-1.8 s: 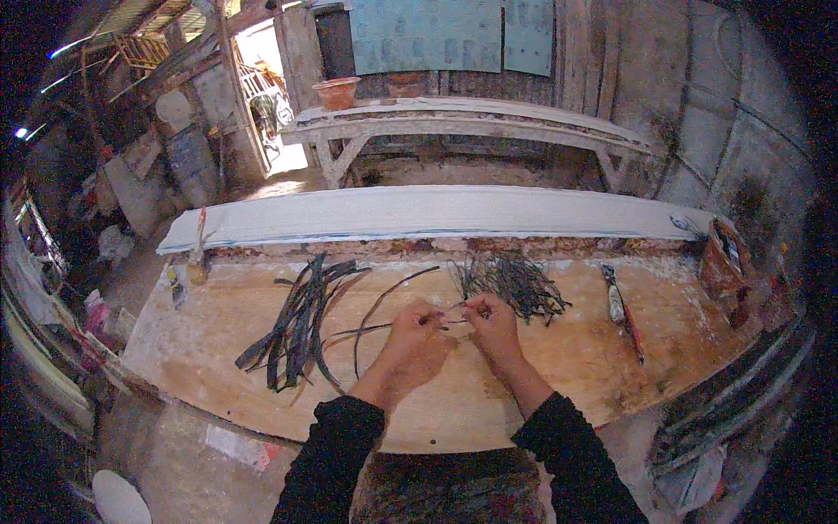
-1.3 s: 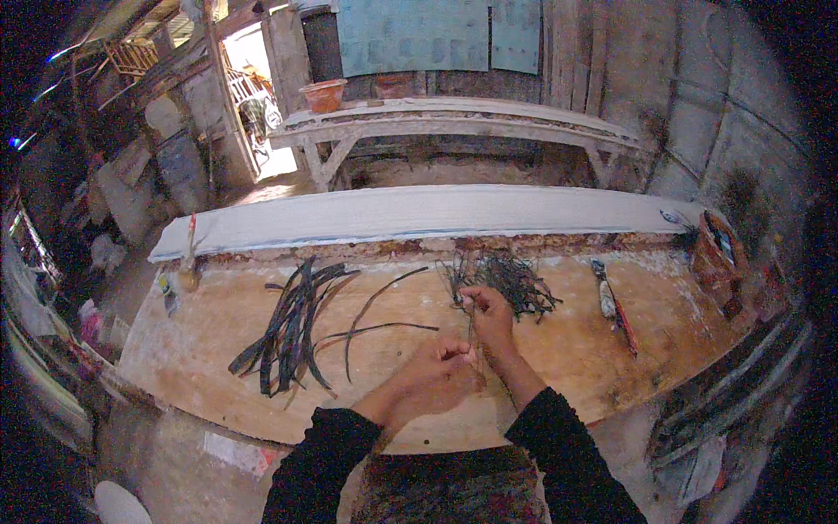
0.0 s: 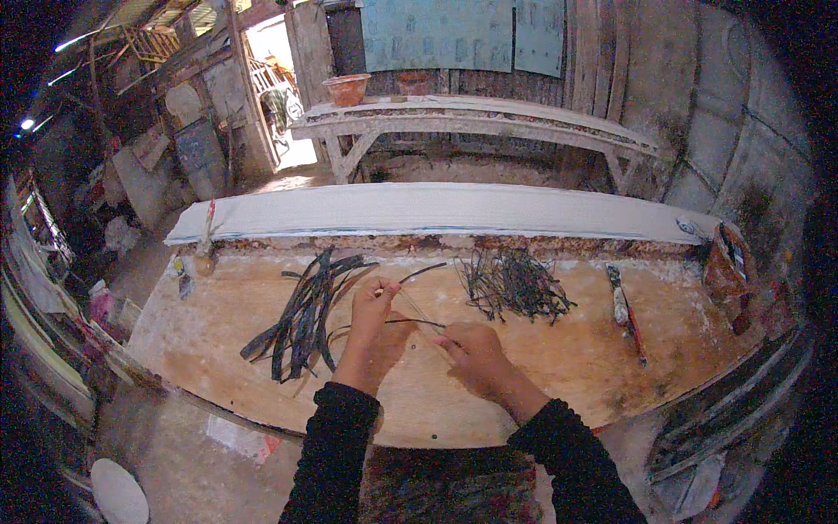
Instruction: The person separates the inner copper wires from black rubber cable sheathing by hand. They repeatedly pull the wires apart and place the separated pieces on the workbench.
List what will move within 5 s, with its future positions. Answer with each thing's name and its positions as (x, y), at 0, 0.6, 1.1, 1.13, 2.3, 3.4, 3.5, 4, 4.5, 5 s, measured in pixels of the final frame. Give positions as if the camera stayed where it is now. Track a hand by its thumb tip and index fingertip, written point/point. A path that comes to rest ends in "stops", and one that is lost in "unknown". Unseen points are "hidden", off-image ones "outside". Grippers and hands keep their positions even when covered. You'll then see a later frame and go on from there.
short folded black cable strip: (416, 314) (529, 283) hidden hidden hidden hidden hidden hidden hidden hidden
black rubber cable strip: (393, 321) (405, 318) (441, 314) (439, 313) (436, 282) (422, 280) (420, 278) (418, 288) (420, 285) (422, 278)
left hand: (398, 287)/(395, 291) (394, 324)/(392, 320) (430, 317)/(431, 313) (427, 317)/(429, 312) (445, 315)/(445, 318) (441, 309)/(443, 314) (440, 305)/(441, 313) (441, 310)/(447, 311) (443, 305)/(447, 308) (446, 313)/(446, 311)
right hand: (437, 346)/(439, 343) (525, 283)/(534, 278) (460, 315)/(458, 329) (462, 313)/(460, 328) (470, 307)/(471, 310) (451, 327)/(454, 322) (453, 329)/(454, 318) (455, 322)/(456, 317) (457, 320)/(457, 316) (455, 325)/(450, 326)

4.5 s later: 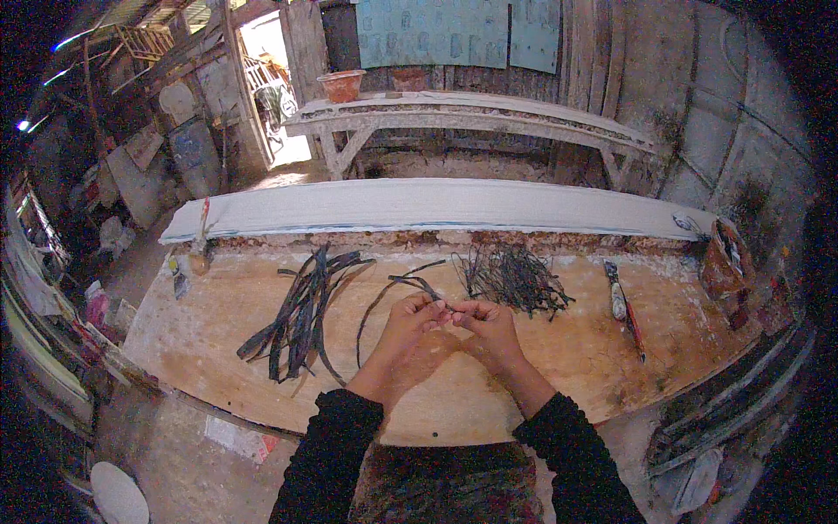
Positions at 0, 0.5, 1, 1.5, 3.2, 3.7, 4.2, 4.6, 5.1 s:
black rubber cable strip: (416, 282) (419, 275) (452, 278) (452, 283) (455, 309) (454, 312) (456, 312) (461, 306) (454, 303)
left hand: (440, 301)/(444, 304) (443, 310)/(443, 308) (450, 308)/(448, 307) (447, 307)/(448, 308) (452, 319)/(439, 301) (449, 315)/(442, 298) (451, 313)/(454, 307) (457, 317)/(461, 310) (455, 319)/(460, 316)

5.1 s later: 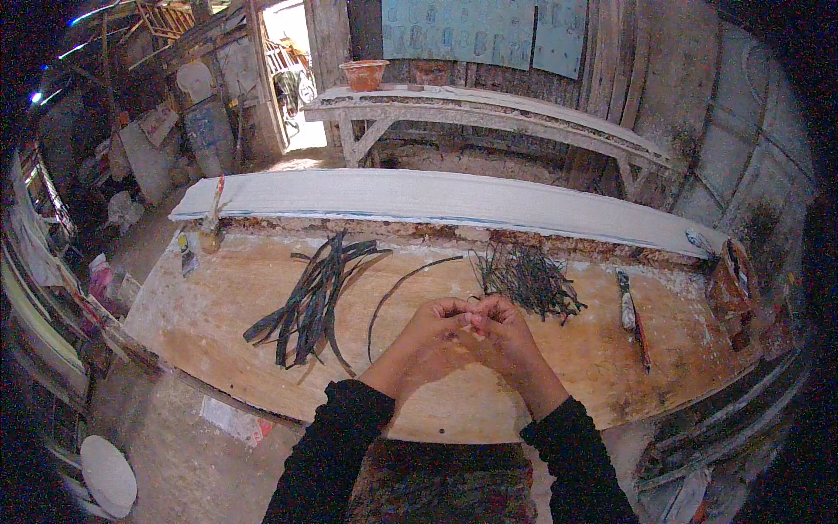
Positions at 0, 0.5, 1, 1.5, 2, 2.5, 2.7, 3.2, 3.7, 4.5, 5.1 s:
black rubber cable strip: (474, 300) (472, 307) (478, 300) (478, 316) (477, 318) (479, 315) (480, 320) (475, 314) (470, 308) (477, 311) (481, 315)
left hand: (473, 316)/(478, 313) (461, 305)/(462, 305) (473, 319)/(477, 309) (470, 332)/(475, 323) (445, 311)/(442, 300) (462, 335)/(468, 311) (457, 335)/(465, 322) (453, 324)/(458, 316) (451, 318)/(450, 309) (456, 316)/(456, 304) (465, 328)/(467, 298)
right hand: (473, 316)/(480, 311) (471, 317)/(480, 308) (480, 312)/(492, 305) (476, 320)/(481, 308) (490, 323)/(500, 317) (506, 308)/(498, 297) (496, 312)/(489, 300) (501, 304)/(497, 301) (509, 305)/(503, 297) (512, 311)/(500, 309) (489, 320)/(495, 302)

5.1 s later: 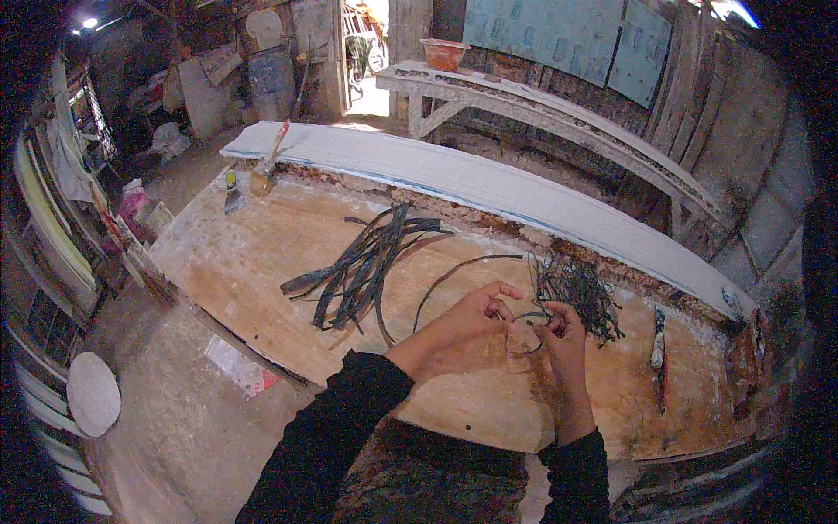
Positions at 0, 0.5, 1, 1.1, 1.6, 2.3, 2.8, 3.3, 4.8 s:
black rubber cable strip: (529, 318) (525, 325) (511, 315) (515, 318) (537, 339) (498, 327) (524, 348) (511, 310) (487, 321)
left hand: (512, 329)/(520, 299) (504, 327)/(503, 308) (498, 294)/(492, 293) (502, 300)/(496, 300) (515, 366)/(514, 363) (491, 295)/(485, 297) (504, 366)/(508, 364) (496, 298)/(486, 299) (486, 290)/(480, 293)
right hand: (534, 326)/(544, 309) (542, 324)/(547, 325) (532, 348)/(527, 343) (534, 347)/(535, 343) (550, 317)/(559, 314) (508, 355)/(510, 343) (534, 329)/(540, 323) (537, 327)/(535, 325) (504, 353)/(500, 347)

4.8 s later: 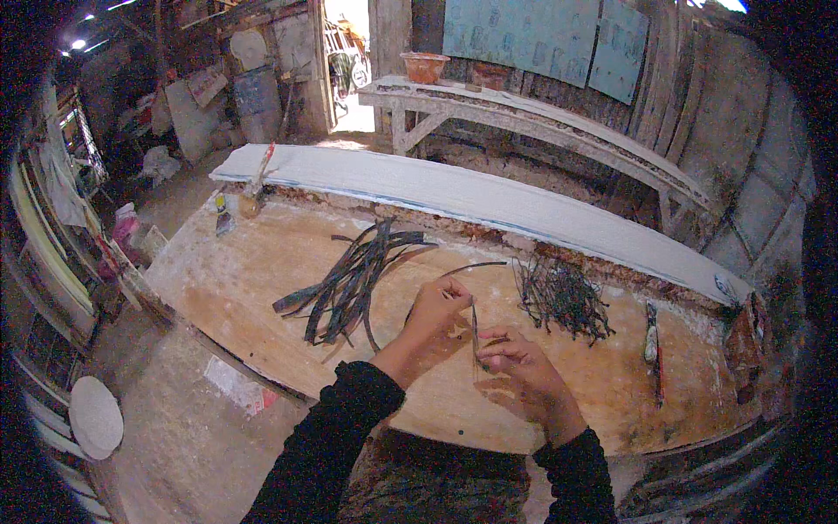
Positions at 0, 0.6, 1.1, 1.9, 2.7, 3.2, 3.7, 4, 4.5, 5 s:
black rubber cable strip: (474, 327) (496, 332) (519, 346) (478, 328) (497, 327) (522, 344) (507, 312) (481, 330) (488, 335) (513, 342)
left hand: (472, 298)/(467, 301) (485, 316)/(484, 314) (503, 375)/(504, 369) (476, 302)/(469, 305) (489, 327)/(487, 323) (516, 381)/(514, 380) (486, 309)/(482, 310) (477, 302)/(469, 306) (481, 310)/(476, 309) (500, 355)/(505, 354)
right hand: (492, 358)/(488, 353) (508, 350)/(511, 348) (528, 325)/(528, 315) (491, 360)/(488, 355) (501, 349)/(509, 345) (524, 325)/(524, 322) (526, 325)/(529, 326) (490, 360)/(489, 347) (489, 365)/(495, 359) (520, 329)/(526, 324)

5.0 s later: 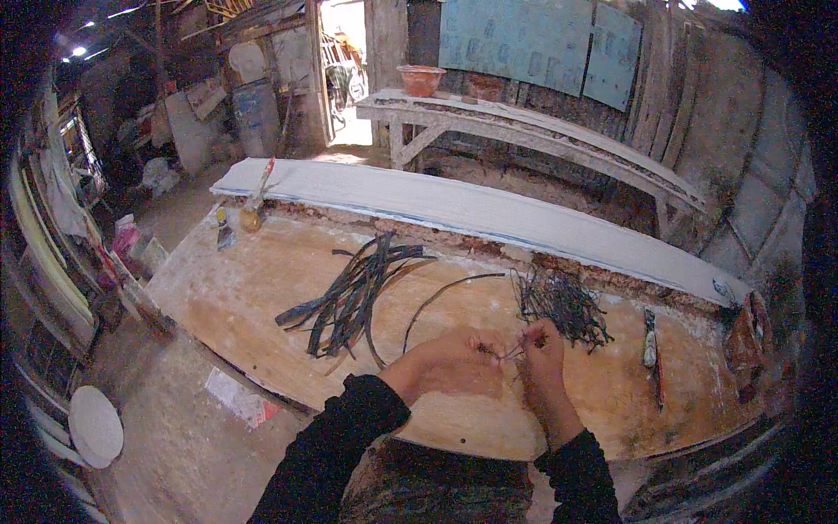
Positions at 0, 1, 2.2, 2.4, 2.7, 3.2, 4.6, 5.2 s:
black rubber cable strip: (512, 351) (475, 340) (524, 349) (521, 335) (498, 321) (474, 322) hidden hidden
long curved black cable strip: (436, 292) (436, 292) (436, 292) (436, 292) (436, 292) (436, 292) (499, 320) (502, 313)
left hand: (499, 364)/(504, 363) (478, 315)/(468, 312) (521, 385)/(513, 385) (515, 365)/(508, 365) (475, 309)/(471, 310) (454, 293)/(452, 296) (464, 323)/(469, 313) (459, 315)/(462, 303)
right hand: (519, 338)/(524, 334) (482, 375)/(480, 367) (526, 327)/(526, 325) (529, 322)/(529, 323) (516, 338)/(516, 339) (490, 357)/(491, 359) (510, 338)/(501, 340) (517, 332)/(504, 344)

